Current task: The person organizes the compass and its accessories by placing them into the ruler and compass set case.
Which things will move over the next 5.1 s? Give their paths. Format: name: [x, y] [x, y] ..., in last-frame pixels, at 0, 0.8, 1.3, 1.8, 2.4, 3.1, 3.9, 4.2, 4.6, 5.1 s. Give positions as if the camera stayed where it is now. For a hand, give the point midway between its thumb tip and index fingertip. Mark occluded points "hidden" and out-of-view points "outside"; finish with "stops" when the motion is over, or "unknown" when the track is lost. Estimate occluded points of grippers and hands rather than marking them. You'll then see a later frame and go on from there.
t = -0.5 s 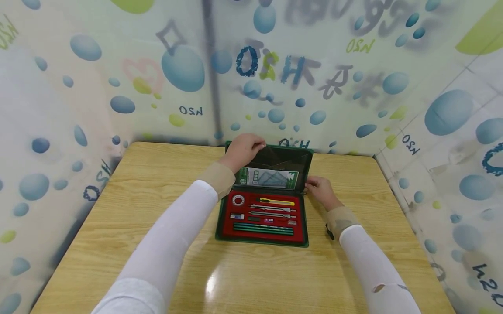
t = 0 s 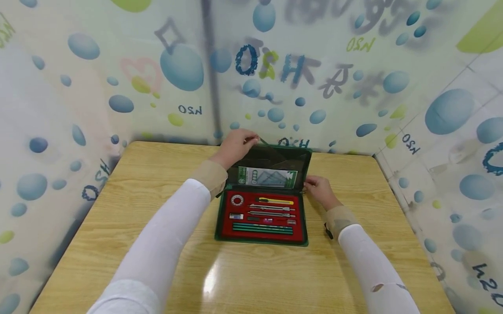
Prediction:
clear plastic set square: [269, 156] [281, 161] [278, 162] [275, 161] [276, 164] [275, 165] stops
left hand: [256, 142] [268, 148] [263, 150] [259, 149] [262, 156] [260, 156] stops

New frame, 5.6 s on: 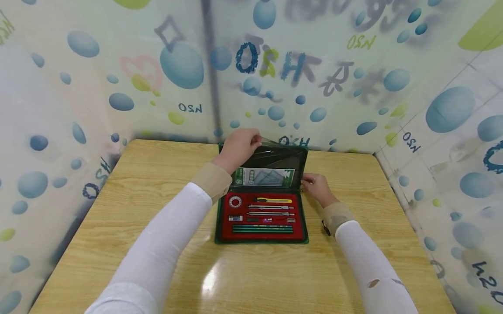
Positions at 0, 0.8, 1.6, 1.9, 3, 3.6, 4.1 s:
green zippered compass set case: [262, 193] [261, 192] [261, 193] [261, 193] [261, 192] [262, 192] [262, 210]
clear plastic set square: [270, 154] [274, 161] [271, 166] [268, 166] [264, 163] [264, 163] hidden
left hand: [258, 145] [264, 147] [262, 161] [261, 159] [217, 159] [217, 162] [214, 191]
right hand: [296, 179] [296, 180] [296, 180] [296, 180] [296, 178] [295, 179] [298, 190]

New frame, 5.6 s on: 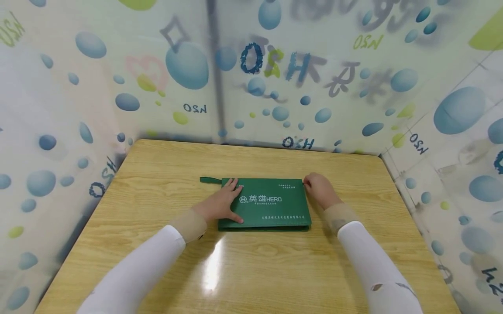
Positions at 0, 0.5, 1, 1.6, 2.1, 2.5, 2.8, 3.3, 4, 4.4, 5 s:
green zippered compass set case: [265, 203] [262, 196] [262, 197] [263, 196] [262, 199] [262, 198] [259, 194] [255, 194] [257, 201] [253, 191] [245, 187]
right hand: [301, 184] [302, 189] [308, 217] [304, 219] [303, 185] [295, 178] [285, 192] [284, 214] [287, 215] [294, 205] [285, 205]

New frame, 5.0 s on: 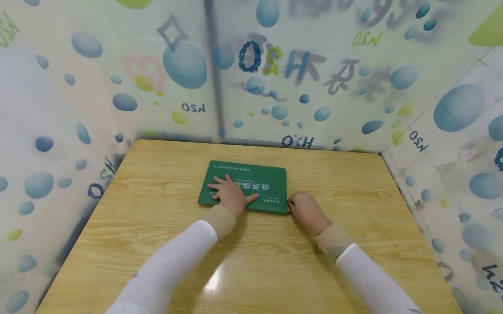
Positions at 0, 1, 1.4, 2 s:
left hand: [239, 185] [233, 192] [231, 192] unknown
right hand: [285, 204] [290, 208] [296, 196] unknown

